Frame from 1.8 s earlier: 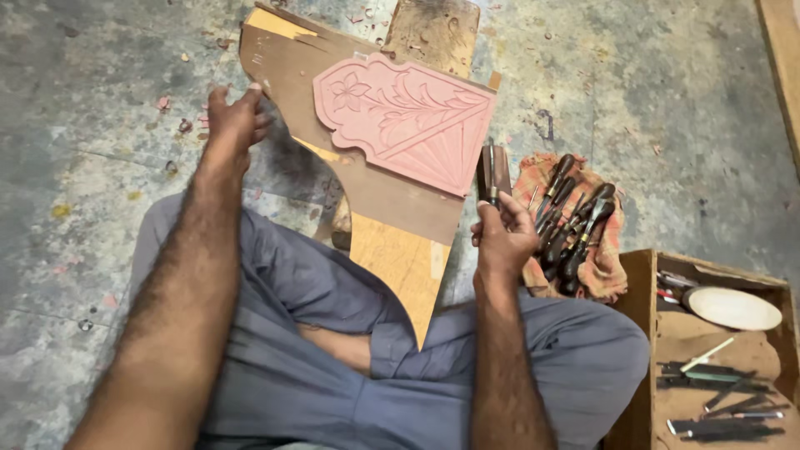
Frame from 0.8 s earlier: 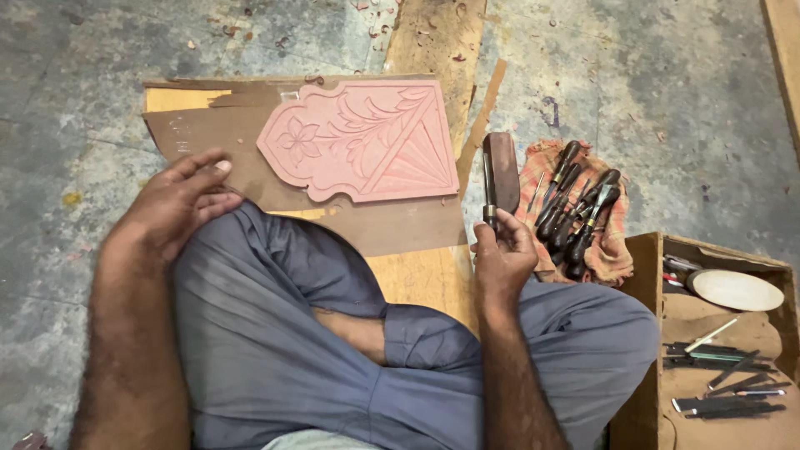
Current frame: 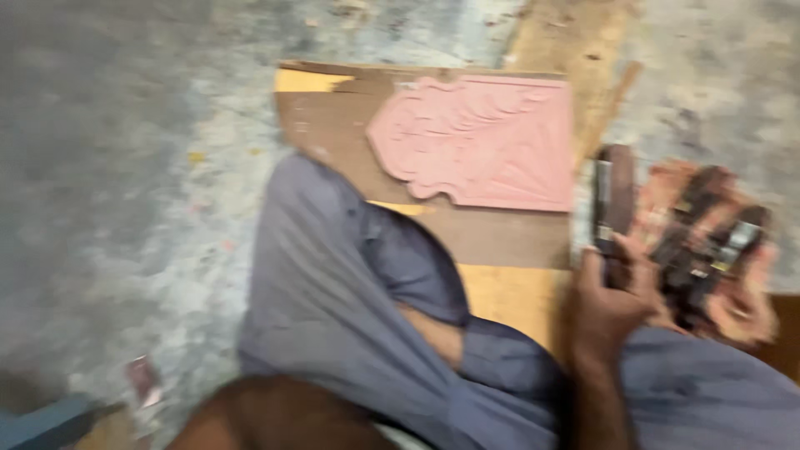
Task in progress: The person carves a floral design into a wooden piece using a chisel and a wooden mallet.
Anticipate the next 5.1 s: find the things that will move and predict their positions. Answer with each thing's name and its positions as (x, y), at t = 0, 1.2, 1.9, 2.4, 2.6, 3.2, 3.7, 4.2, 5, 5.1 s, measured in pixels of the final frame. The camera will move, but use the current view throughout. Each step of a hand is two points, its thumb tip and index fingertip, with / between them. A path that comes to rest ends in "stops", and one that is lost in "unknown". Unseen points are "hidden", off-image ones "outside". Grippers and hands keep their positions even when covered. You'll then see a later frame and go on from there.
dark-handled carving chisel: (605, 235) (585, 228) (566, 241) (555, 255) (555, 256) (553, 260) (549, 259) (547, 254) (551, 260) (554, 264)
left hand: (482, 375)/(494, 350) (434, 98)/(409, 64) (433, 118)/(414, 80) (546, 229)/(532, 125) (543, 233)/(523, 127) (538, 237)/(523, 132) (538, 236)/(524, 132) (530, 233)/(522, 134) (531, 210)/(520, 118) (536, 233)/(527, 126)
right hand: (595, 251)/(614, 239) (576, 238)/(592, 227) (559, 256)/(574, 241) (554, 270)/(565, 255) (556, 276)/(565, 258) (554, 279)/(563, 261) (552, 279)/(560, 261) (548, 274)/(557, 256) (554, 281)/(563, 262) (555, 282)/(563, 265)

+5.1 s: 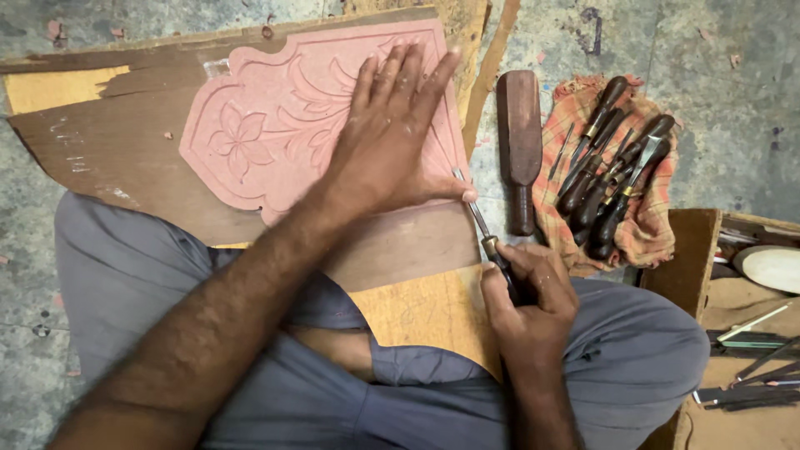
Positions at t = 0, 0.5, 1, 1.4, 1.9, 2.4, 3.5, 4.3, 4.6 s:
dark-handled carving chisel: (490, 244) (493, 252) (483, 231) (486, 201) (498, 229) (491, 244) (482, 219) (493, 237) (490, 233)
left hand: (468, 201)/(446, 47) (469, 205)/(447, 52) (463, 190)/(449, 50) (428, 113)/(410, 7) (420, 88)/(433, 9) (458, 193)/(428, 25) (453, 169)/(425, 24) (471, 196)/(427, 44) (469, 192)/(428, 36)
right hand: (492, 266)/(501, 247) (494, 275)/(503, 254) (485, 253)/(494, 233) (488, 220)/(497, 201) (497, 251)/(508, 231) (491, 267)/(500, 248) (483, 244)/(491, 223) (496, 258)/(506, 241) (492, 255)/(502, 235)

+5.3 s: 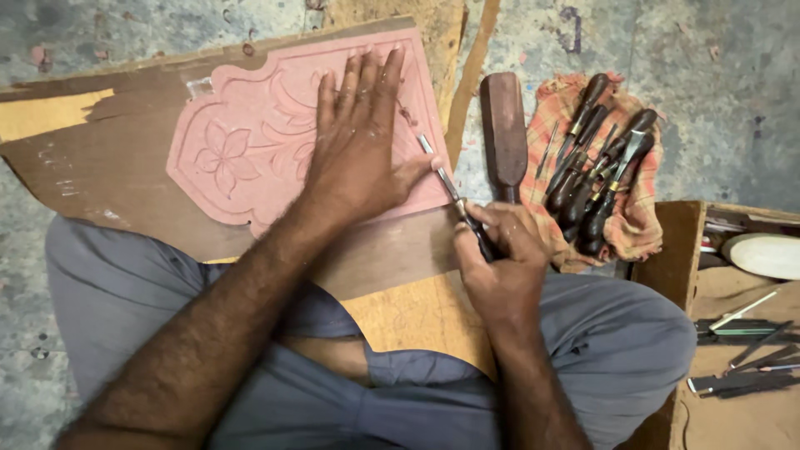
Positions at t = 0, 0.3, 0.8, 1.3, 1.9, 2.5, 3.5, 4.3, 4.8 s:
dark-handled carving chisel: (460, 206) (469, 234) (457, 200) (470, 229) (472, 240) (457, 201) (480, 205) (454, 203) (450, 192)
left hand: (439, 172)/(394, 48) (447, 197)/(393, 56) (434, 167)/(399, 51) (451, 178)/(389, 48) (448, 201)/(392, 56) (435, 166)/(377, 40) (384, 86)/(343, 4) (427, 156)/(367, 20) (421, 155)/(362, 24)
right hand: (469, 232)/(477, 212) (473, 259)/(481, 238) (462, 223)/(467, 202) (474, 253)/(483, 233) (475, 261)/(482, 240) (463, 224)/(470, 205) (480, 227)/(488, 206) (458, 223)/(464, 203) (454, 212)/(461, 189)

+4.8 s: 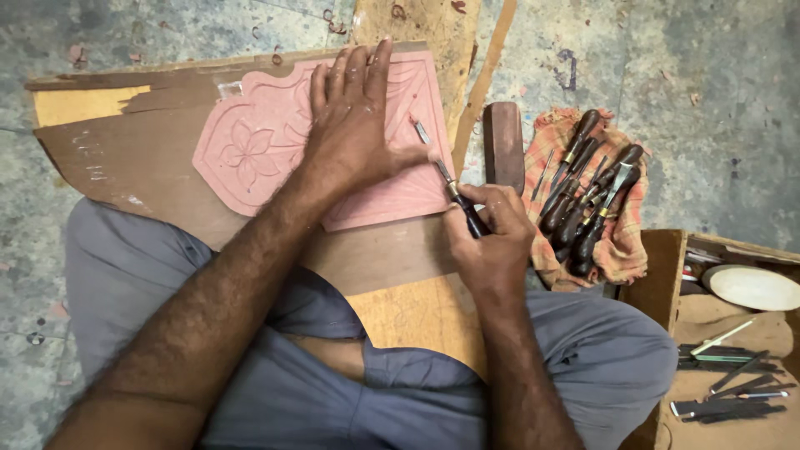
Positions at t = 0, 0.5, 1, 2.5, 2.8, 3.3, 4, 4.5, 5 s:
dark-handled carving chisel: (454, 189) (468, 206) (461, 202) (456, 186) (496, 186) (493, 203) (513, 178) (537, 184) (500, 221)
left hand: (427, 156)/(381, 35) (430, 140)/(381, 26) (444, 172)/(393, 32) (428, 142)/(383, 33) (435, 226)/(428, 177) outside outside (485, 255)/(479, 169) (433, 120)/(395, 23)
right hand: (457, 207)/(464, 185) (471, 226)/(478, 205) (469, 226)/(473, 207) (460, 201)/(466, 185) (496, 204)/(505, 184) (498, 215)/(506, 199) (520, 198)/(526, 181) (540, 199)/(546, 191) (505, 239)/(514, 222)

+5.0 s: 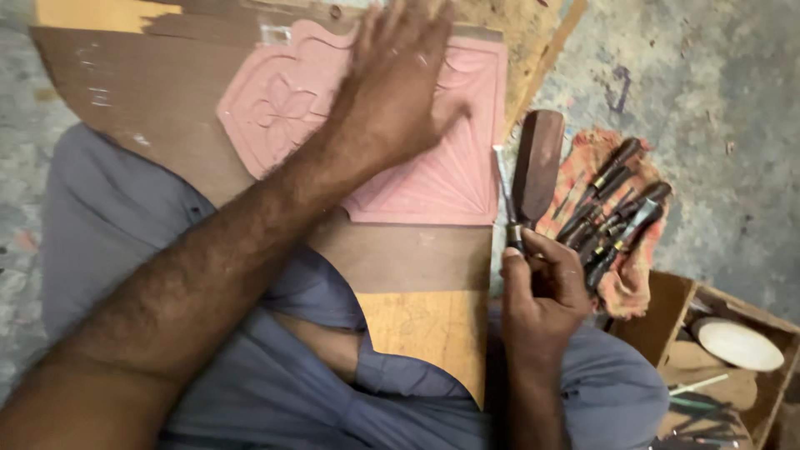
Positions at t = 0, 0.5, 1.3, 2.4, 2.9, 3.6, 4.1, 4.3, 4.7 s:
dark-handled carving chisel: (514, 233) (503, 250) (501, 238) (497, 221) (497, 221) (491, 193) (485, 184) (501, 202) (489, 226)
left hand: (465, 113)/outside (487, 204)/(477, 45) (480, 184)/(473, 45) (472, 135)/(450, 1) (474, 174)/(458, 20) (473, 147)/(458, 14) (465, 139)/(448, 15) (452, 125)/(430, 12) (469, 185)/(457, 27)
right hand: (516, 252)/(529, 236) (501, 270)/(513, 252) (503, 259)/(513, 240) (499, 244)/(508, 223) (497, 239)/(507, 219) (492, 213)/(500, 195) (488, 201)/(498, 180) (500, 216)/(510, 197) (488, 245)/(499, 225)

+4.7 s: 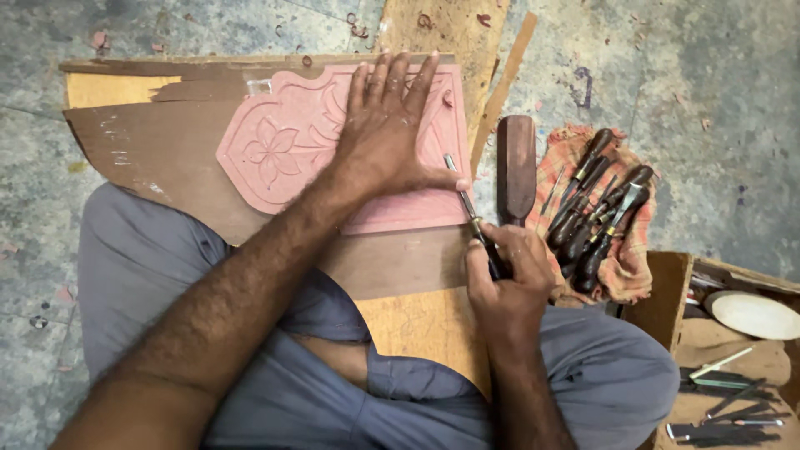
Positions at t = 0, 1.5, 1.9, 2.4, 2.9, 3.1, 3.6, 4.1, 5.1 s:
dark-handled carving chisel: (476, 226) (470, 195) (497, 166) (484, 215) (485, 219) (480, 213) (478, 210) (475, 213) (490, 219)
left hand: (457, 192)/(427, 56) (452, 158)/(427, 53) (442, 164)/(422, 46) (460, 179)/(430, 48) (456, 187)/(431, 52) (454, 180)/(432, 51) (454, 173)/(423, 49) (449, 175)/(422, 49) (417, 95)/(419, 43)
right hand: (478, 244)/(485, 224) (472, 210)/(477, 191) (504, 188)/(509, 166) (488, 239)/(496, 219) (483, 241)/(491, 220) (481, 237)/(487, 214) (475, 229)/(483, 210) (473, 230)/(480, 212) (493, 234)/(500, 217)

